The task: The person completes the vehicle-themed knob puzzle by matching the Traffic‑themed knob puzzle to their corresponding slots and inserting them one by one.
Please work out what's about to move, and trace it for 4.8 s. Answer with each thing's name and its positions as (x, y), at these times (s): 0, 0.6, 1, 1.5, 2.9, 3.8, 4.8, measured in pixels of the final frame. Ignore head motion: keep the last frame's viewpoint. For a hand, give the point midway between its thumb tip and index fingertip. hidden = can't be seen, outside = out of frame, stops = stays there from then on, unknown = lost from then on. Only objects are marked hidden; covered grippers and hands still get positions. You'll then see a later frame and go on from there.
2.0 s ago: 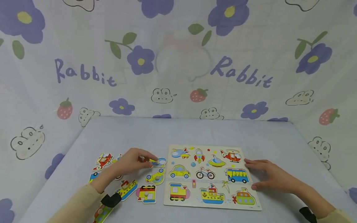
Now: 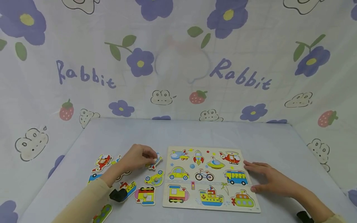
blue airplane puzzle piece: (156, 161) (160, 157) (170, 155) (177, 156) (182, 156) stops
left hand: (162, 155) (165, 150) (173, 148) (178, 149) (183, 150) stops

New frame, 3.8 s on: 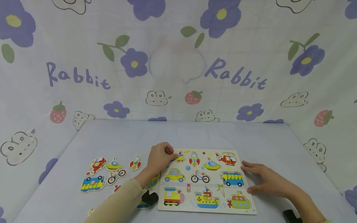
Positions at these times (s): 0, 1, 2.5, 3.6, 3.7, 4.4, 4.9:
left hand: (179, 150) (179, 150) (153, 155) (140, 156) (141, 156) (143, 157) (143, 158)

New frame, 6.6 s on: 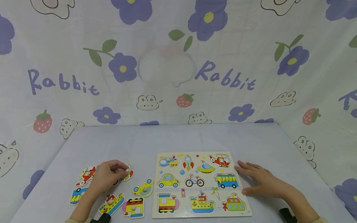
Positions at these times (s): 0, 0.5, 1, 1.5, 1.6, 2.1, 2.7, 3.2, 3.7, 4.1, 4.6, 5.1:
red-finned rocket puzzle piece: (128, 172) (128, 171) (127, 171) (142, 168) (147, 167) (169, 164) (186, 162) stops
left hand: (136, 165) (135, 165) (135, 164) (148, 161) (153, 160) (173, 157) (187, 155) (190, 154) (190, 156) stops

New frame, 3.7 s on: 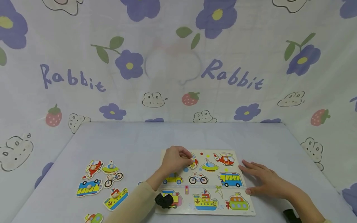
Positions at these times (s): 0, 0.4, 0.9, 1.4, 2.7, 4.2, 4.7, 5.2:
left hand: (194, 155) (194, 154) (194, 154) (194, 155) (194, 155) (116, 158) (119, 158) (120, 160)

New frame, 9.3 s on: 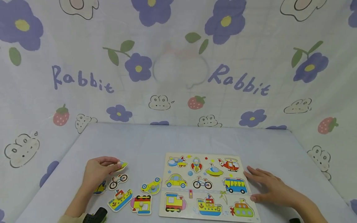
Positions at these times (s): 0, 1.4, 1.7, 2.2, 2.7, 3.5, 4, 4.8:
yellow flying saucer puzzle piece: (120, 165) (198, 168) (204, 170) (214, 171) stops
left hand: (129, 158) (199, 160) (205, 162) (212, 163) (216, 164) stops

